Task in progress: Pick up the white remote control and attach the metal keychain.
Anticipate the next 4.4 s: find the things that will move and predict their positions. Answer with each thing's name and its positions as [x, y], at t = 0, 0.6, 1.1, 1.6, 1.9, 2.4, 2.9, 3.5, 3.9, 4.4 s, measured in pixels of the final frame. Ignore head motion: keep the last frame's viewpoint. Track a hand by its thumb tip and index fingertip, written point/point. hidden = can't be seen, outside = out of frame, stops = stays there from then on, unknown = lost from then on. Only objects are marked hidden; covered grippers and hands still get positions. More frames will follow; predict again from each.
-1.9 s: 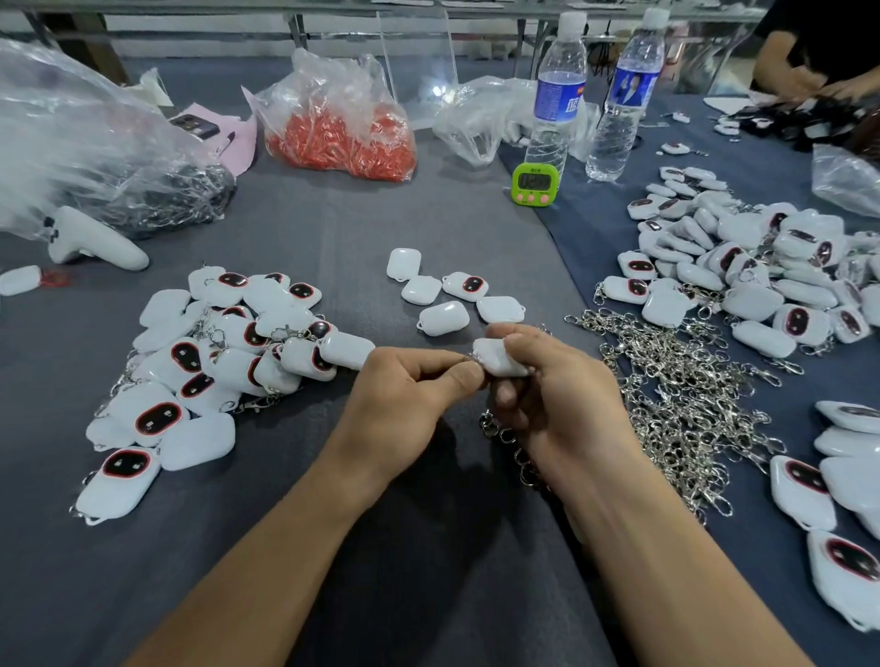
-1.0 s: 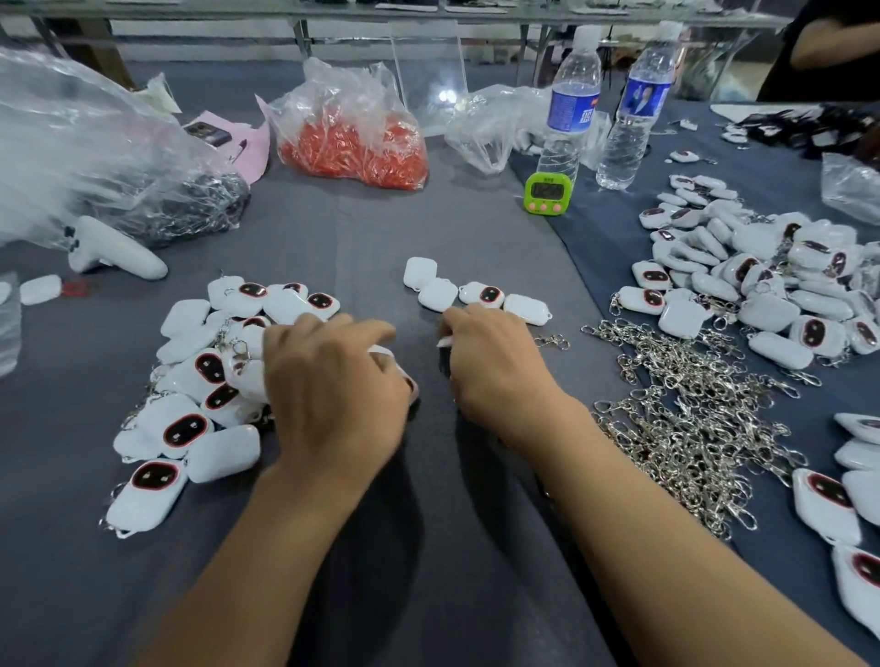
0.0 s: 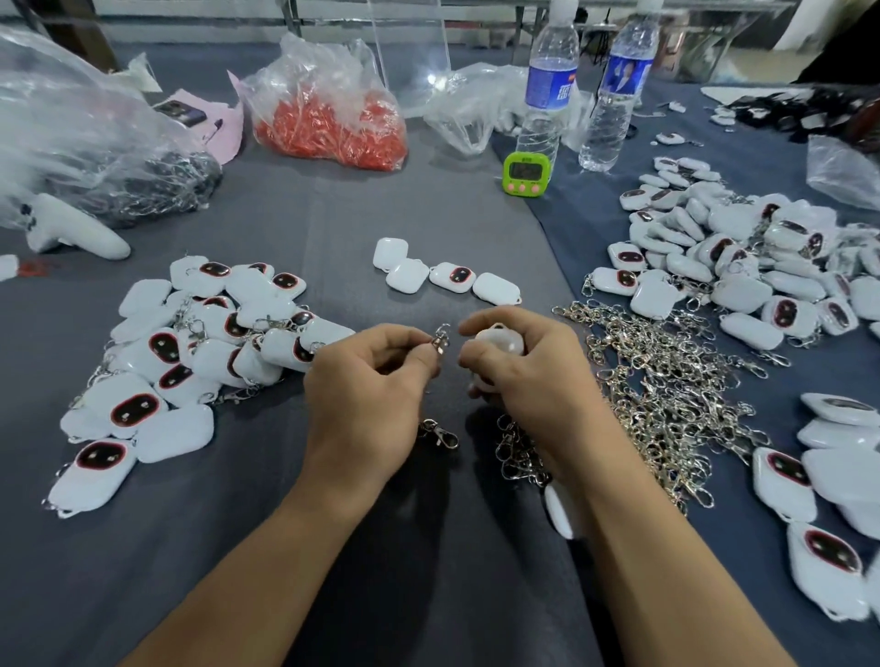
white remote control: [499, 344] [483, 361] [494, 355] [488, 354] [482, 363] [495, 359] [497, 371] [493, 380] [491, 352] [468, 366]
metal keychain clasp: [440, 340] [441, 362] [447, 365] [440, 356] [434, 365] [445, 361] [451, 364] [447, 370] [435, 380] [423, 390]
left hand: [425, 347]/[435, 348] [424, 372]/[447, 337] [443, 370]/[446, 375] [440, 357]/[444, 356] [431, 348]/[433, 353] [437, 361]/[451, 352] [446, 365]/[455, 360] [445, 380]/[458, 376] [431, 409]/[416, 404] [444, 394]/[456, 385]
right hand: [459, 352]/[456, 339] [450, 372]/[444, 353] [453, 363]/[452, 350] [446, 359]/[442, 345] [441, 367]/[439, 365] [447, 365]/[441, 358] [450, 374]/[444, 370] [442, 382]/[437, 378] [484, 368]/[469, 341] [470, 364]/[455, 347]

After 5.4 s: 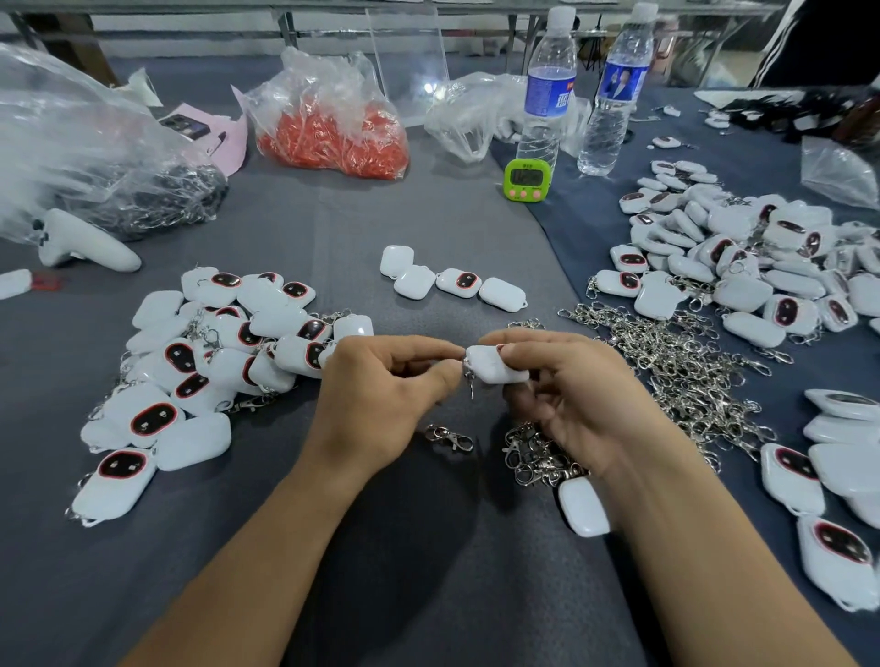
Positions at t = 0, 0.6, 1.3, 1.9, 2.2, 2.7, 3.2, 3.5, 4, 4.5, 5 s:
white remote control: [496, 363] [494, 356] [497, 355] [494, 353] [477, 361] [470, 362] [459, 361] [498, 355] [497, 353] [312, 319] [299, 323]
metal keychain clasp: [469, 378] [476, 384] [464, 362] [459, 391] hidden hidden hidden [451, 365] [457, 355] hidden hidden
left hand: [457, 364]/[467, 353] [486, 367]/[477, 367] [463, 360]/[469, 370] [470, 352]/[487, 377] [448, 398]/[438, 403] [422, 428]/[428, 426] [431, 419]/[425, 426] [468, 367]/[463, 360] [464, 357]/[463, 364] [295, 331]/[285, 286] [346, 347]/[354, 322]
right hand: [498, 361]/[478, 353] [495, 357]/[478, 345] [496, 349]/[481, 333] [497, 352]/[479, 333] [489, 347]/[470, 342] [471, 354]/[455, 349] [471, 357]/[453, 351] [501, 351]/[487, 339] [498, 348]/[486, 337] [483, 361]/[460, 357] [589, 519]/[539, 458]

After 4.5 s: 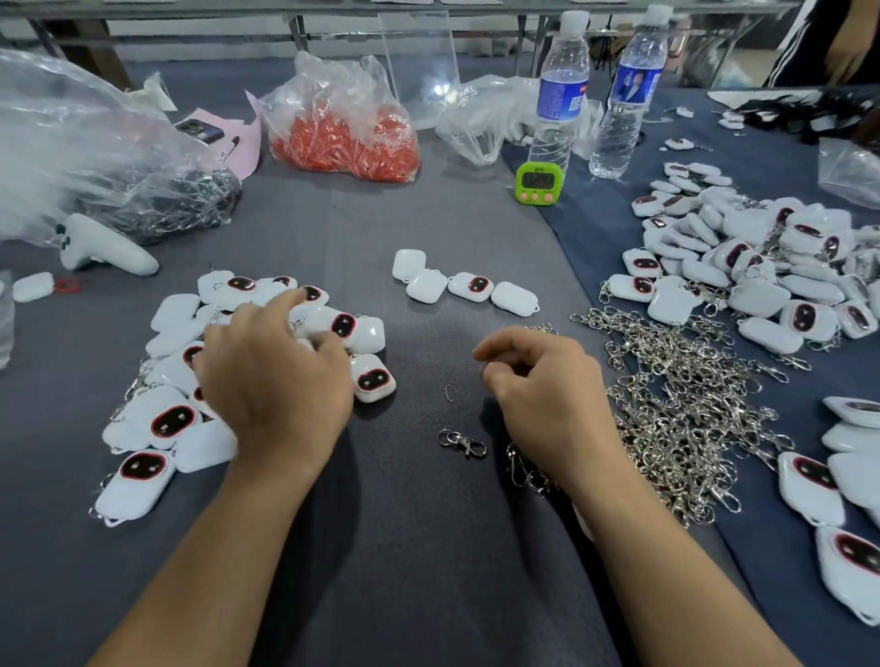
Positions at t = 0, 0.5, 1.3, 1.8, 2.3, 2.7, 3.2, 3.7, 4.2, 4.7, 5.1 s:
white remote control: [327, 325] [315, 328] [294, 334] stops
white remote control: hidden [612, 513] [491, 382] [492, 379] [510, 375] [514, 372] [515, 372] [520, 373] stops
metal keychain clasp: [462, 443] [462, 443] [464, 391] [459, 384] [457, 389] [462, 388] [461, 389] [472, 387] stops
left hand: [310, 335]/[301, 290] [359, 351]/[367, 326] [471, 404]/[460, 399] [457, 376]/[457, 367] [452, 356]/[461, 350] [457, 371]/[468, 362] [452, 367]/[462, 360] [467, 378]/[472, 366] [464, 389]/[473, 376] [466, 392]/[474, 383] [470, 385]/[473, 372]
right hand: [496, 366]/[473, 362] [603, 527]/[553, 465] [481, 376]/[467, 365] [473, 385]/[493, 363] [454, 371]/[460, 376] [465, 372]/[467, 360] [463, 370]/[458, 361] [477, 370]/[466, 344] [481, 377]/[469, 371] [476, 383]/[462, 369] [476, 377]/[460, 369]

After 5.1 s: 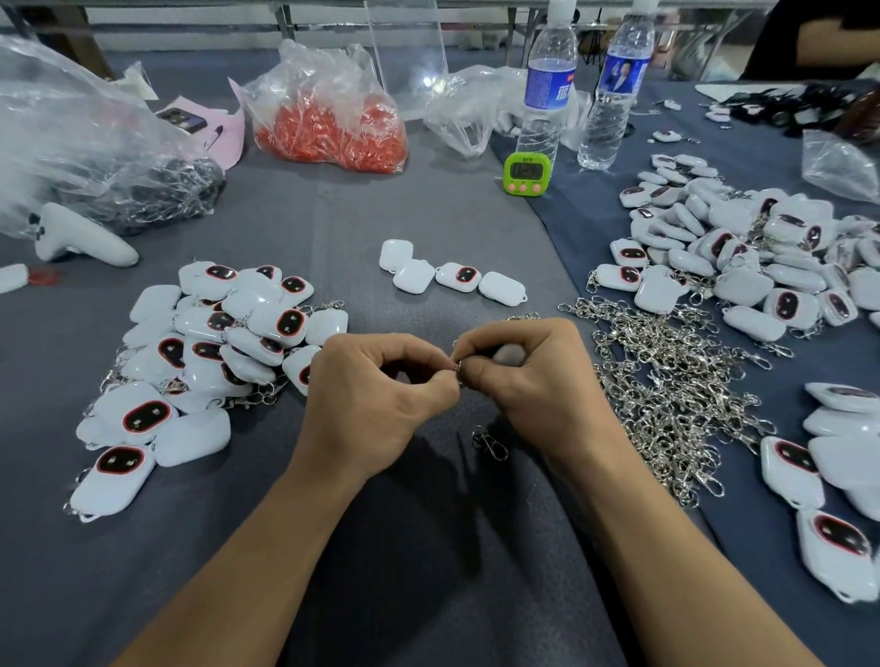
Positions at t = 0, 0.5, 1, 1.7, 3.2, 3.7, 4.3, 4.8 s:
white remote control: [509, 355] [450, 350] [502, 344] [478, 352] [481, 358] [477, 351] [487, 346] [488, 347]
metal keychain clasp: [458, 369] [381, 360] [439, 387] [441, 376] [450, 388] [435, 395] [444, 372] [450, 369]
left hand: [455, 373]/[458, 360] [398, 358]/[389, 361] [452, 401]/[447, 392] [435, 388]/[431, 387] [452, 376]/[444, 372] [445, 364]/[442, 379] [452, 364]/[452, 380] [456, 350]/[463, 345]
right hand: [462, 365]/[446, 357] [458, 368]/[414, 339] [488, 351]/[463, 330] [478, 359]/[478, 335] [481, 356]/[470, 340] [476, 352]/[465, 333] [484, 343]/[468, 327] [490, 345]/[472, 329]

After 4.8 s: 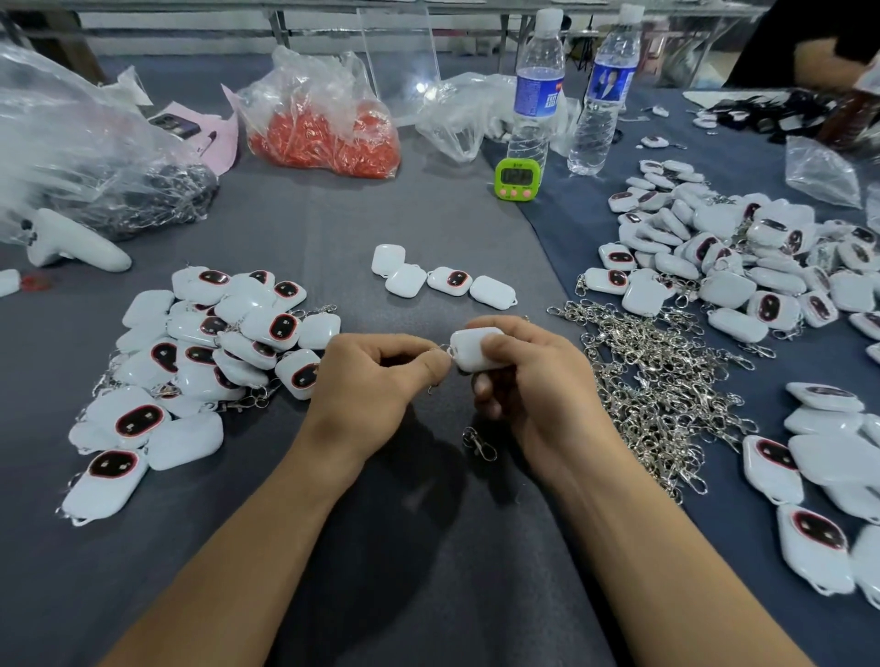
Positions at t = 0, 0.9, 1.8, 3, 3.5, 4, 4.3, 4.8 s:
white remote control: [477, 349] [473, 349] [355, 327] stops
white remote control: [492, 292] [492, 292] [483, 289] [482, 344] [482, 351] [497, 346] [497, 346] [489, 351]
metal keychain clasp: [478, 444] [478, 444] [478, 444] [439, 372] [433, 362] [442, 355] stops
left hand: [447, 353]/[453, 348] [443, 379]/[436, 391] [398, 365]/[413, 341] [433, 347]/[447, 355] [425, 332]/[434, 336] [444, 359]/[450, 354] [438, 353]/[443, 351] [435, 364]/[444, 355]
right hand: [480, 348]/[462, 332] [480, 341]/[463, 330] [483, 317]/[488, 269] [441, 375]/[463, 342] [430, 369]/[433, 362] [444, 350]/[442, 343] [446, 351]/[443, 346] [449, 354]/[443, 352]

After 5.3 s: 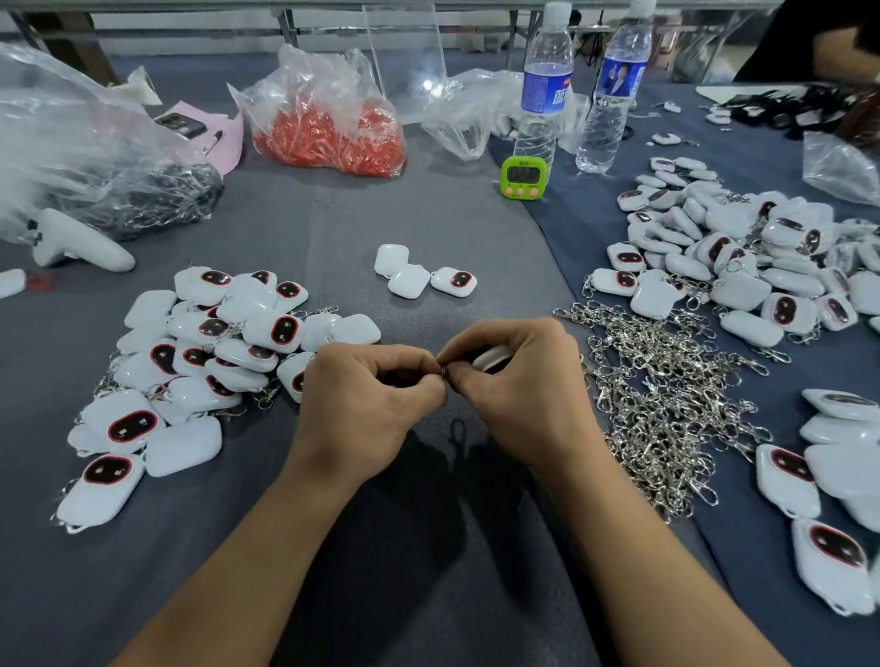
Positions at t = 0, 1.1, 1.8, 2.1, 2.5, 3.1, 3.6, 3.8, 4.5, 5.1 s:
white remote control: [492, 360] [478, 354] [466, 369] [467, 376] [466, 371] [475, 357] [466, 343] stops
metal keychain clasp: [445, 373] [429, 389] [423, 390] [427, 400] [417, 384] [445, 367] [439, 378] [429, 378] [435, 377] [436, 376]
left hand: [440, 379]/[450, 374] [439, 402]/[439, 390] [438, 397]/[437, 393] [430, 404]/[422, 410] [440, 388]/[436, 385] [461, 371]/[450, 365] [438, 352]/[448, 341] [434, 355]/[442, 364] [432, 374]/[427, 391] [432, 364]/[429, 385]
right hand: [448, 365]/[440, 365] [470, 348]/[468, 333] [460, 360]/[474, 354] [459, 366]/[474, 358] [463, 361]/[474, 355] [470, 345]/[480, 338] [461, 328]/[465, 324] [458, 333]/[465, 326] [448, 344]/[449, 337] [454, 342]/[442, 333]

